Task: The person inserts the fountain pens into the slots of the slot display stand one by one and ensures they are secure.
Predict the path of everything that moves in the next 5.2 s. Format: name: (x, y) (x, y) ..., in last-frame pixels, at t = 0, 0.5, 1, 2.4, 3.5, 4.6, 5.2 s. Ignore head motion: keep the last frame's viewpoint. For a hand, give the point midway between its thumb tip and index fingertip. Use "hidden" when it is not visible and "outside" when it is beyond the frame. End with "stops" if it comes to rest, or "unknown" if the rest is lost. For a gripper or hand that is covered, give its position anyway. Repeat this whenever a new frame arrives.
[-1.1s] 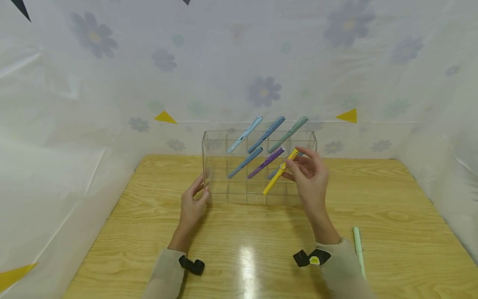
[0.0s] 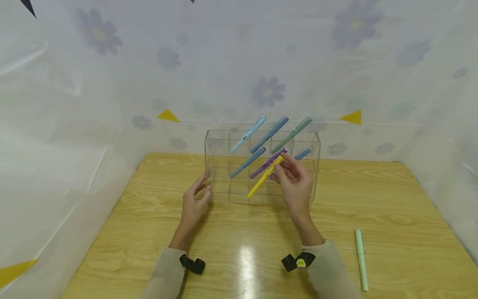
yellow fountain pen: (265, 177) (253, 179) (246, 186) stops
right hand: (281, 160) (268, 170) (259, 177) (275, 176) (334, 196) (364, 234) (358, 235)

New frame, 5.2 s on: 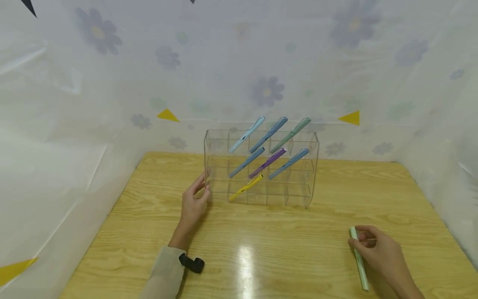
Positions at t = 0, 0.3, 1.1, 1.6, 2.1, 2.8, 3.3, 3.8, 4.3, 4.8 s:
pale mint green fountain pen: (359, 258) (356, 250) (338, 229) (325, 222) (312, 212) (293, 190) (282, 177) (273, 179) (266, 184) (265, 187)
right hand: (355, 234) (353, 226) (339, 205) (326, 199) (315, 190) (302, 173) (296, 164) (290, 169) (282, 176) (281, 179)

